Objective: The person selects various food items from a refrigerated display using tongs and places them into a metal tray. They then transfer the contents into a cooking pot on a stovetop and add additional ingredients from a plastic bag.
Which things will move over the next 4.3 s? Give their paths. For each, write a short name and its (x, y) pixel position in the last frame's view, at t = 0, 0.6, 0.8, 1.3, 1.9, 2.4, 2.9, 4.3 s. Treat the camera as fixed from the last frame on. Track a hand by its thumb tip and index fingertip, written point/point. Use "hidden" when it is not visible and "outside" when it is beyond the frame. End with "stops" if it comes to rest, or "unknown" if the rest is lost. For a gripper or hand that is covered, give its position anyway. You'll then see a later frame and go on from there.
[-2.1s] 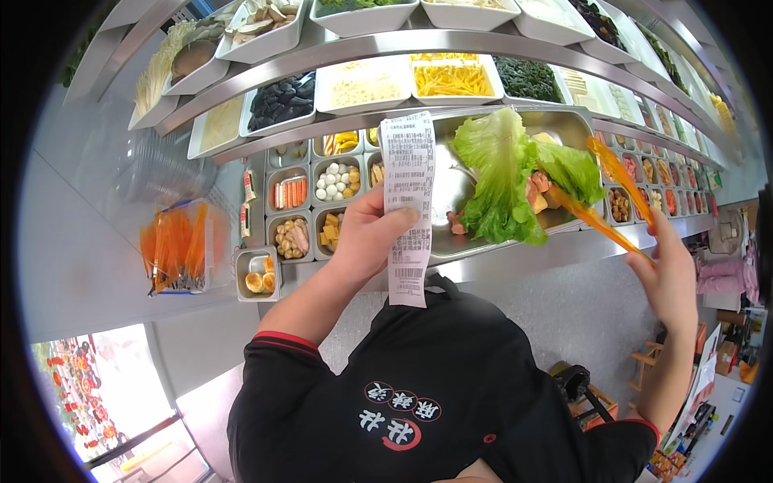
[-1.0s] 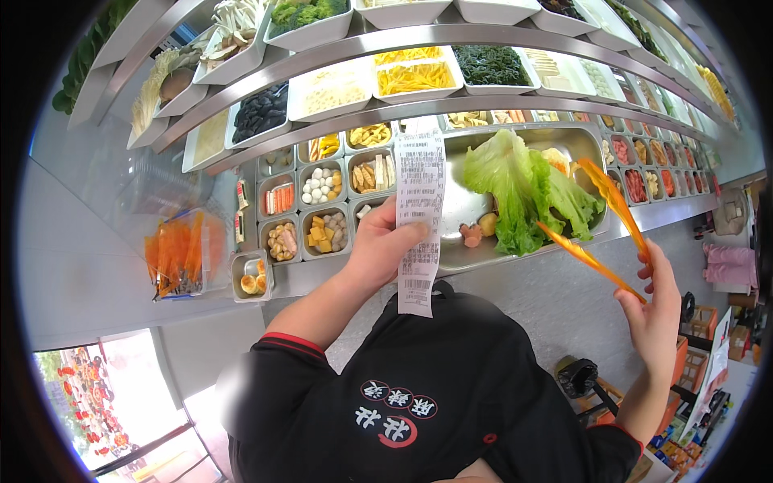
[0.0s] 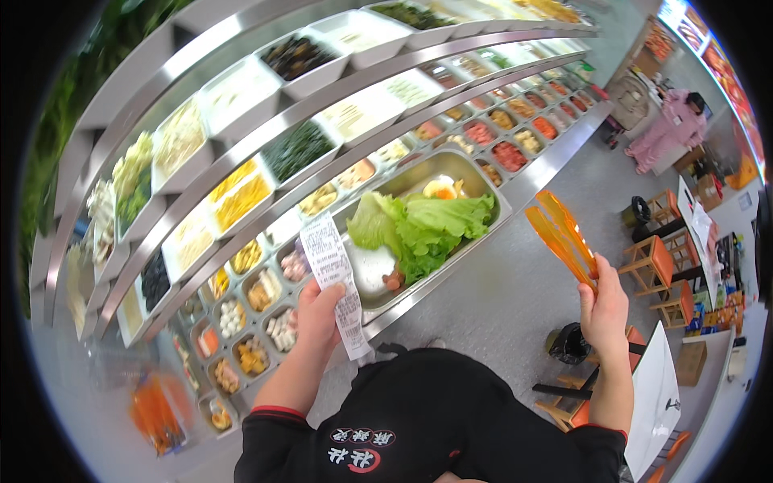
rectangular metal tray: (413, 235) (508, 135) (531, 99) (553, 66) (559, 57) (556, 55) (556, 55) (589, 104)
long paper receipt: (335, 284) (464, 159) (499, 116) (542, 79) (554, 68) (546, 66) (543, 67) (564, 96)
orange plastic tongs: (565, 239) (604, 103) (599, 56) (555, 20) (546, 14) (555, 11) (562, 19) (644, 122)
bunch of fried tofu puffs: hidden hidden hidden hidden (536, 14) (542, 9) (549, 20) (583, 94)
left hand: (342, 288)/(345, 270) (469, 162)/(468, 151) (503, 121)/(504, 114) (543, 79)/(539, 74) (557, 69)/(550, 64) (548, 66)/(544, 63) (545, 67)/(542, 65) (565, 99)/(566, 96)
right hand: (584, 285)/(598, 255) (618, 127)/(619, 122) (614, 71)/(615, 69) (572, 23)/(571, 22) (560, 16)/(557, 15) (573, 16)/(568, 12) (581, 21)/(575, 19) (648, 129)/(638, 131)

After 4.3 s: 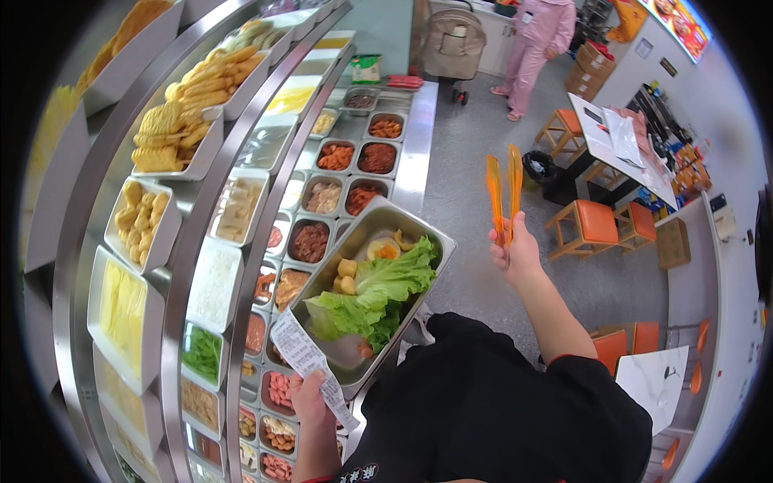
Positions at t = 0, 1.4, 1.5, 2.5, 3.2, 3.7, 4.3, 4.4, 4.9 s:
rectangular metal tray: (367, 293) (519, 422) (520, 422) (458, 482) outside outside outside outside outside
long paper receipt: (313, 368) outside outside outside outside outside outside outside outside
orange plastic tongs: (504, 196) (612, 320) (614, 319) (566, 392) (559, 391) (506, 450) outside outside outside
bunch of fried tofu puffs: (345, 278) (513, 406) (514, 406) (445, 472) (447, 476) outside outside outside outside
left hand: (317, 373)/(315, 358) outside/(476, 476) outside/(477, 477) outside outside outside outside outside outside
right hand: (517, 214)/(495, 227) (595, 347)/(584, 337) (596, 349)/(586, 337) (547, 419)/(533, 405) (543, 417)/(528, 405) (506, 464)/(488, 451) outside outside outside

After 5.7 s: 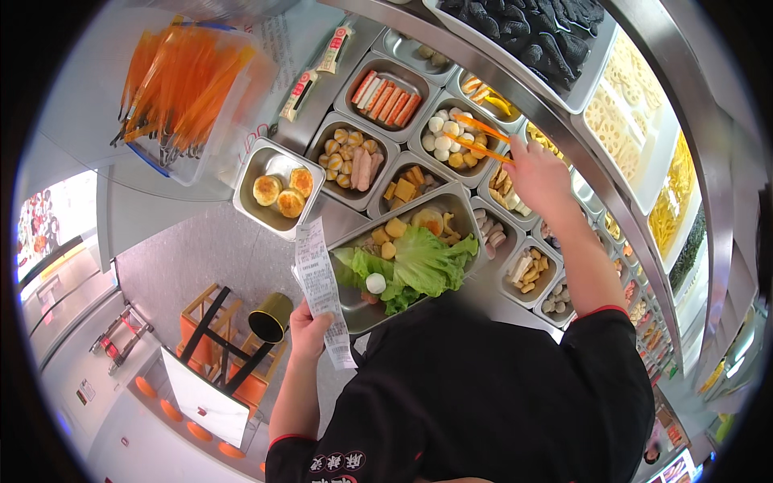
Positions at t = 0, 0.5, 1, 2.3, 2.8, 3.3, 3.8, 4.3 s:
rectangular metal tray: (399, 257) (405, 261) (438, 329) (511, 440) (515, 433) (518, 431) (516, 427) (514, 427)
long paper receipt: (321, 290) (329, 291) (349, 342) (483, 436) (491, 429) (488, 433) (481, 428) (481, 429)
orange plastic tongs: (479, 138) (498, 176) (596, 317) (544, 459) (545, 449) (558, 443) stops
bunch of fried tofu puffs: (388, 237) (396, 234) (439, 305) (529, 436) (532, 428) (536, 426) (534, 421) (532, 421)
white fish ball: (376, 283) (383, 280) (408, 339) (479, 436) (486, 430) (485, 431) (481, 426) (480, 425)
white fish ball: (451, 128) (458, 162) (458, 297) (526, 443) (529, 432) stops
left hand: (329, 318)/(331, 301) (335, 314)/(338, 296) (350, 355)/(357, 342) (471, 440)/(486, 437) (480, 433)/(492, 430) (479, 436)/(493, 432) (471, 431)/(486, 428) (472, 432)/(486, 430)
right hand: (510, 166)/(518, 147) (530, 217)/(537, 191) (577, 360)/(580, 336) (524, 455)/(529, 449) (525, 446)/(530, 441) (538, 441)/(542, 435) stops

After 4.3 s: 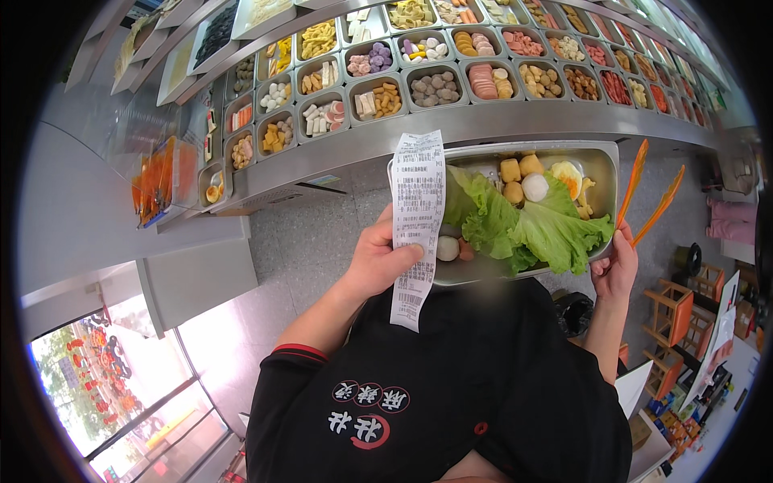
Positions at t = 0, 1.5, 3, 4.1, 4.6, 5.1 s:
rectangular metal tray: (515, 214) (519, 219) (697, 157) (728, 168) (726, 166) (722, 153)
long paper receipt: (417, 228) (427, 237) (675, 107) (725, 144) (719, 141) (715, 130)
orange plastic tongs: (646, 196) (641, 190) (730, 221) (743, 195) (743, 193) (740, 178)
bunch of fried tofu puffs: (518, 174) (520, 182) (702, 145) (728, 155) (726, 153) (721, 140)
white fish ball: (447, 248) (456, 254) (674, 132) (719, 162) (716, 159) (713, 148)
white fish ball: (535, 187) (536, 192) (706, 157) (731, 164) (729, 162) (725, 149)
left hand: (416, 249)/(429, 226) (426, 258)/(439, 235) (674, 114)/(678, 113) (727, 152)/(726, 145) (721, 149)/(720, 144) (716, 137)/(716, 134)
right hand: (620, 229)/(613, 215) (617, 225)/(610, 216) (716, 223)/(714, 217) (736, 206)/(734, 200) (737, 204)/(733, 197) (734, 190)/(731, 183)

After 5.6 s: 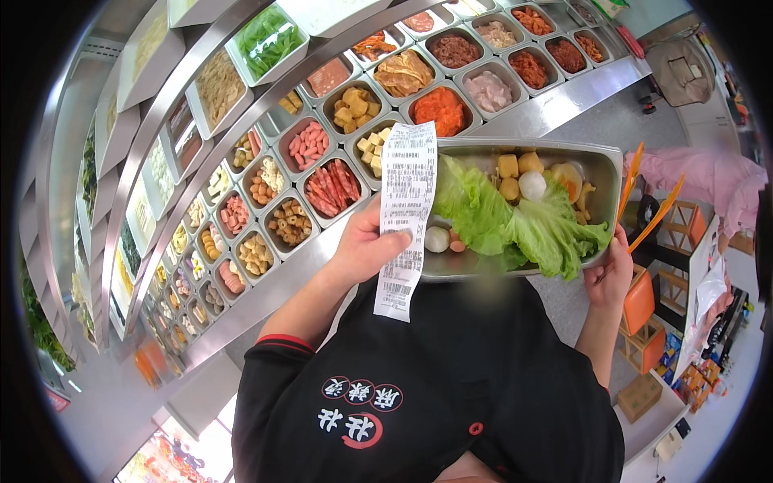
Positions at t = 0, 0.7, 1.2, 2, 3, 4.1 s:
rectangular metal tray: (513, 209) (491, 143) (502, 134) (343, 104) (329, 111) (371, 113)
long paper receipt: (405, 220) (391, 179) (411, 174) (276, 186) (267, 170) (298, 176)
orange plastic tongs: (645, 200) (627, 108) (628, 94) outside outside (520, 79)
bunch of fried tofu puffs: (515, 171) (488, 106) (499, 99) (322, 91) (314, 90) (352, 88)
white fish ball: (436, 239) (429, 192) (449, 187) (309, 181) (291, 171) (331, 175)
white fish ball: (531, 185) (508, 114) (520, 104) (336, 88) (328, 88) (368, 87)
pale yellow potato slice: hidden hidden hidden hidden outside (394, 65)
left hand: (405, 235)/(419, 213) (393, 188)/(401, 166) (416, 186)/(422, 166) (283, 189)/(283, 176) (272, 178)/(272, 163) (302, 181)/(303, 164)
right hand: (615, 238)/(609, 223) (612, 154)/(602, 141) (615, 139)/(605, 126) outside outside (586, 125)/(578, 72)

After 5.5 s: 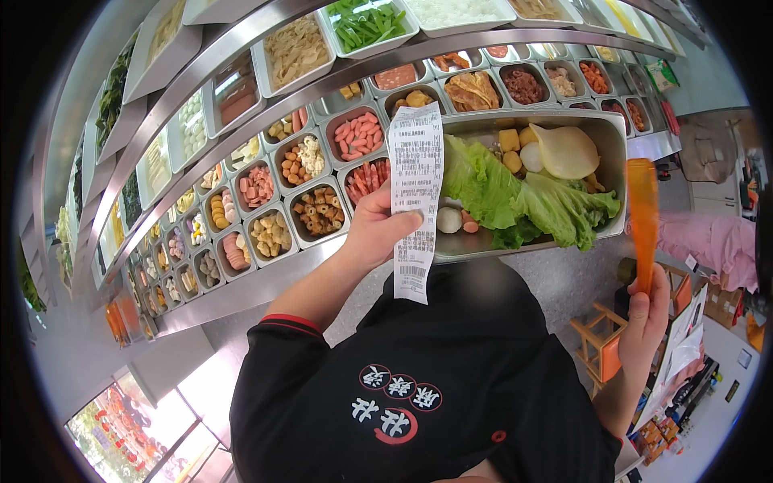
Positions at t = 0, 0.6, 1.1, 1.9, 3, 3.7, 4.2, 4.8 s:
rectangular metal tray: (519, 185) (496, 194) (501, 213) (517, 201) (517, 195) (521, 204) (526, 209) (531, 215)
long paper receipt: (415, 202) (398, 214) (412, 215) (420, 208) (419, 207) (426, 216) (433, 217) (439, 220)
orange plastic tongs: (643, 223) (608, 209) (605, 214) (618, 212) hidden (651, 229) (646, 233) (647, 238)
bunch of fried tofu puffs: (513, 145) (490, 153) (502, 174) (512, 164) (512, 159) (516, 169) (521, 175) (528, 181)
white fish ball: (448, 220) (429, 232) (434, 240) (447, 230) (450, 227) (455, 235) (461, 238) (466, 242)
white fish ball: (531, 157) (508, 165) (521, 188) (530, 177) (529, 170) (531, 180) (537, 185) (543, 193)
pale yellow potato slice: (566, 151) (541, 155) (553, 180) (562, 170) (562, 163) (563, 174) (568, 181) (574, 189)
left hand: (418, 218)/(427, 192) (398, 237)/(407, 211) (403, 253)/(429, 233) (417, 234)/(427, 210) (418, 227)/(429, 207) (425, 235)/(437, 214) (432, 236)/(443, 216) (438, 239)/(450, 220)
right hand: (642, 292)/(648, 263) (617, 283)/(615, 251) (615, 282)/(615, 254) (625, 283)/(625, 254) unknown

